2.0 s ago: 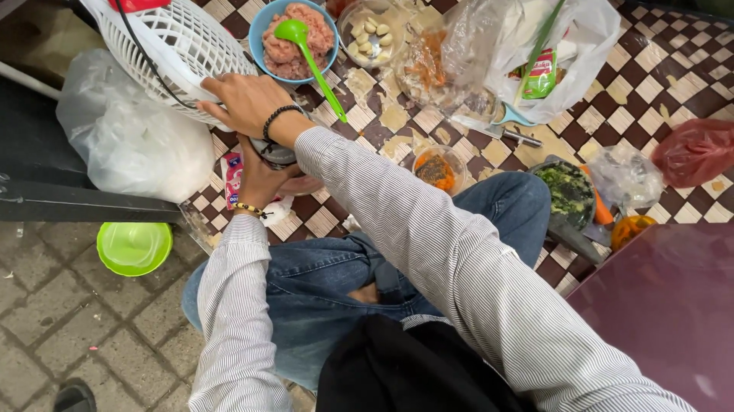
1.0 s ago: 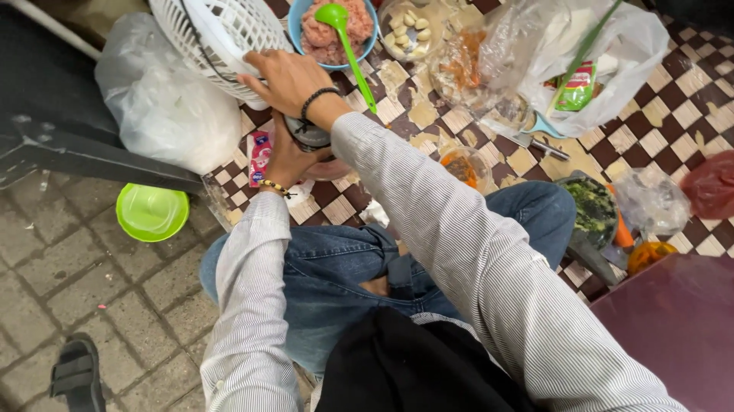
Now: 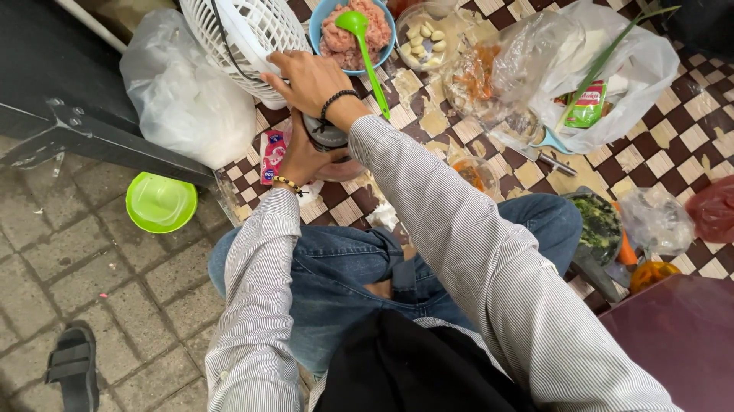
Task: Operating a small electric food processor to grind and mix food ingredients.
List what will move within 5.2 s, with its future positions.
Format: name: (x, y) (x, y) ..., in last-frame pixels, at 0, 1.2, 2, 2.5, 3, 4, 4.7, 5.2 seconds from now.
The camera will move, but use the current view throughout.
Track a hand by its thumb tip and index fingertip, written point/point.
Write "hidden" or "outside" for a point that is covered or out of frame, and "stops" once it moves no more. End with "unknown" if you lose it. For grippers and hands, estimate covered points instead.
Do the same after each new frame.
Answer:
right hand: (262, 74)/(271, 59) (263, 74)/(273, 60) (264, 75)/(273, 59) (266, 75)/(264, 54) (267, 77)/(293, 81) stops

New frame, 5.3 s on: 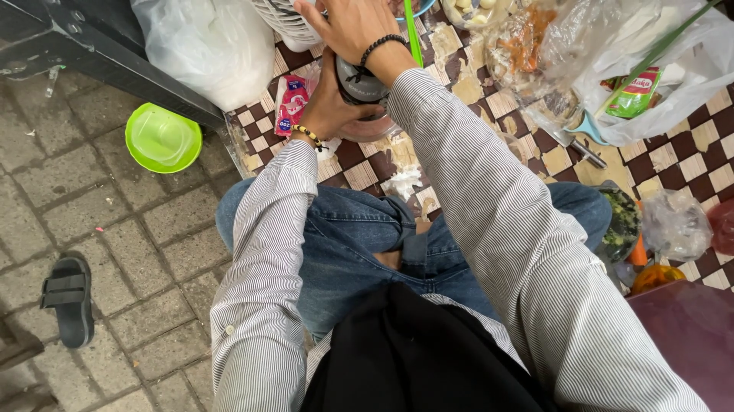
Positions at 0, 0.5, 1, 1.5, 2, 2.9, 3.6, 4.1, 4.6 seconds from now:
right hand: (298, 6)/(327, 20) (297, 7)/(328, 26) (298, 4)/outside (295, 2)/outside stops

